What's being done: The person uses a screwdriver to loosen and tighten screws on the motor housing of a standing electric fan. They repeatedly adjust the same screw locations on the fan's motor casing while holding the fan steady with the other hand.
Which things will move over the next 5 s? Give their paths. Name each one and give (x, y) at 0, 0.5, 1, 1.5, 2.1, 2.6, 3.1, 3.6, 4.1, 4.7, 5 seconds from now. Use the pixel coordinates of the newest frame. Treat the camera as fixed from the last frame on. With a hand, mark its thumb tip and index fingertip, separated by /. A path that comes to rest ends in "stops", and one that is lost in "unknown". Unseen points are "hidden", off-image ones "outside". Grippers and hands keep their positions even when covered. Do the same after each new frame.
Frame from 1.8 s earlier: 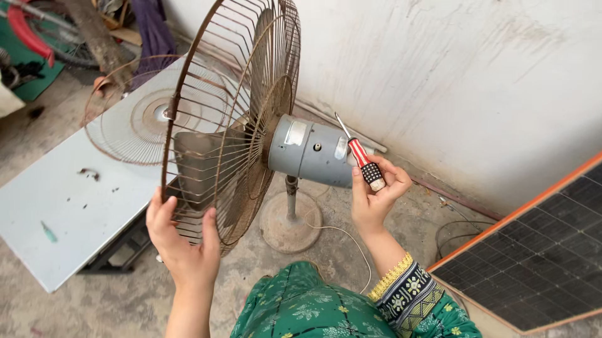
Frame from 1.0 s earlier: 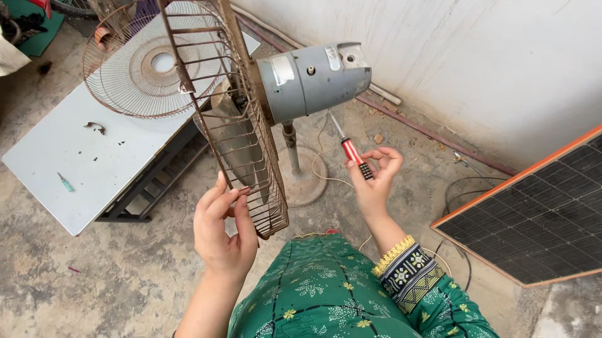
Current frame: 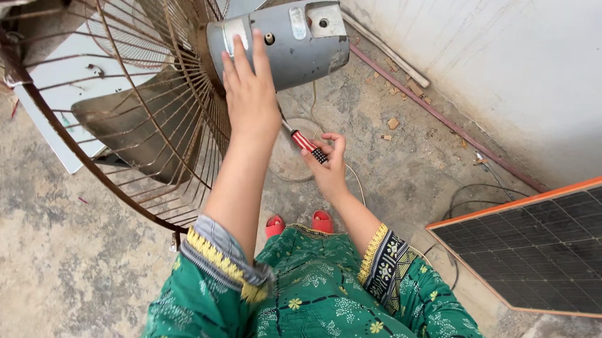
screwdriver with stars-and-stripes handle: (300, 140) (316, 140) (309, 138) (306, 137) (308, 137) (307, 136) (305, 137) (309, 133) (309, 137) stops
gray standing fan with rusty cage: (221, 61) (228, 63) (236, 56) (240, 61) (238, 62) (236, 63) (239, 63) stops
left hand: (260, 99)/(254, 35) (243, 71)/(238, 12) (250, 68)/(244, 12) (257, 65)/(265, 38) (254, 67)/(260, 39) (253, 69)/(259, 41) (248, 66)/(252, 1) (250, 67)/(253, 1) (252, 65)/(249, 2) (250, 67)/(244, 5) (251, 65)/(245, 6)
right hand: (304, 153)/(324, 137) (315, 155)/(329, 141) (306, 154)/(323, 139) (304, 152)/(322, 136) (306, 152)/(324, 137) (306, 152)/(325, 137) (302, 153)/(323, 137) (312, 143)/(327, 133) (303, 147)/(329, 129) stops

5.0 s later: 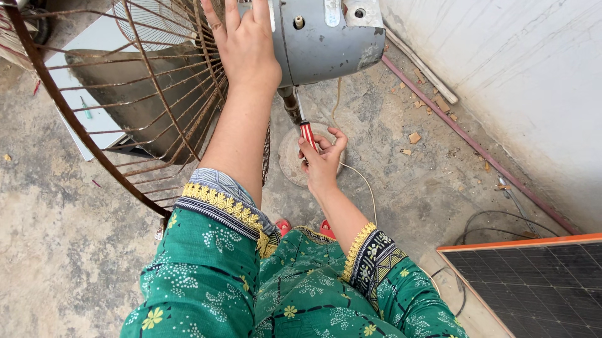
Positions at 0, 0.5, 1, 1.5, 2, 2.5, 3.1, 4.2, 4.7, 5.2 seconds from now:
left hand: (254, 47)/outside (255, 48)/outside (256, 51)/outside (254, 50)/outside (252, 52)/outside (253, 49)/outside (252, 51)/outside (252, 55)/outside (254, 52)/outside (255, 61)/outside

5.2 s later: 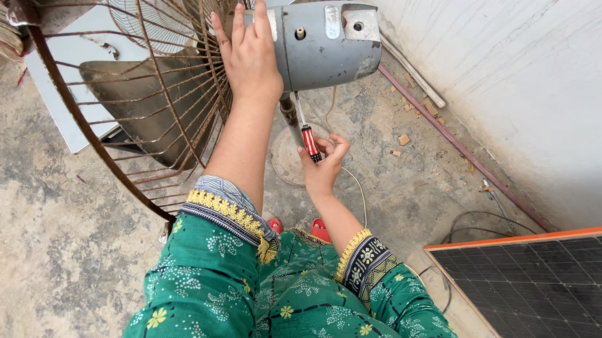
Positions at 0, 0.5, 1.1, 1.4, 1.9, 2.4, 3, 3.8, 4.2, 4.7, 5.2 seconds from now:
screwdriver with stars-and-stripes handle: (308, 135) (311, 132) (305, 130) (304, 132) (308, 122) (319, 91) (297, 26) (293, 24) stops
gray standing fan with rusty cage: (245, 55) (245, 53) (236, 45) (240, 44) (244, 28) (257, 7) outside outside stops
left hand: (257, 63)/outside (256, 57)/outside (258, 52)/(246, 3) (260, 47)/(251, 0) (262, 45)/outside (276, 30)/outside outside outside outside stops
right hand: (301, 149)/(330, 137) (307, 143)/(335, 129) (305, 140)/(326, 135) (308, 141)/(323, 134) (307, 137)/(329, 131) (319, 106)/(343, 94) (298, 35)/(330, 9) (291, 42)/(307, 23) (292, 40)/(319, 20) (289, 44)/(316, 27) (289, 41)/(316, 26)

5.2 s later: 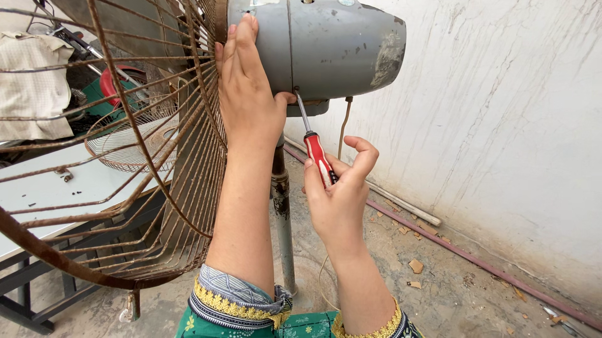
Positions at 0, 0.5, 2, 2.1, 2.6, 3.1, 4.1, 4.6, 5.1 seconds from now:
left hand: (288, 88)/(250, 20) (289, 89)/(252, 20) (279, 85)/(256, 22) (280, 85)/(257, 22) (277, 87)/(255, 22) stops
right hand: (312, 162)/(346, 142) (311, 160)/(346, 140) (324, 154)/(346, 137) (325, 152)/(349, 136) (315, 164)/(333, 131) (323, 160)/(353, 139) (313, 168)/(339, 137) (318, 163)/(345, 142) (303, 166)/(332, 141)

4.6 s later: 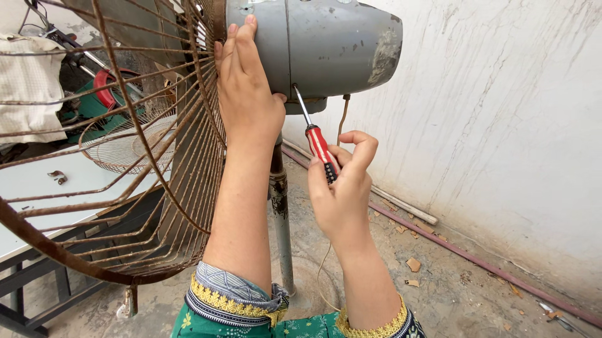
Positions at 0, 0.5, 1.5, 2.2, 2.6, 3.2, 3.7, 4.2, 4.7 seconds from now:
left hand: (275, 87)/(249, 19) (272, 85)/(250, 19) (268, 85)/(245, 17) (266, 84)/(241, 18) (263, 84)/(241, 19) (258, 86)/(244, 14) (263, 88)/(239, 11) stops
right hand: (316, 158)/(343, 137) (302, 162)/(330, 136) (309, 158)/(336, 127) (317, 160)/(352, 138) (312, 162)/(345, 139) (314, 155)/(347, 123) (314, 156)/(358, 116) (320, 166)/(327, 116) (305, 167)/(329, 135)

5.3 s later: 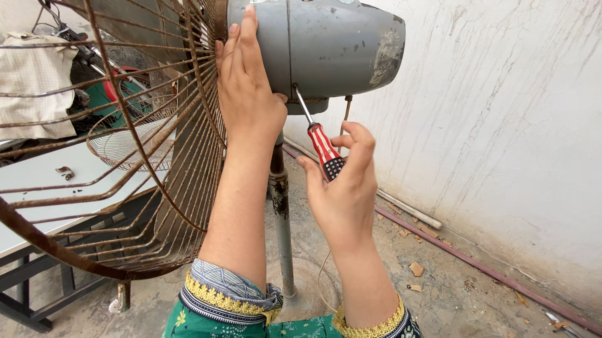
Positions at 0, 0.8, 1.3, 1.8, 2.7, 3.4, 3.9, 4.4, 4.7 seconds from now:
right hand: (307, 157)/(349, 127) (313, 170)/(323, 139) (299, 160)/(340, 132) (318, 162)/(337, 140) (319, 166)/(339, 133) (316, 161)/(344, 138) (308, 158)/(331, 140) (315, 163)/(337, 136) (308, 166)/(333, 138)

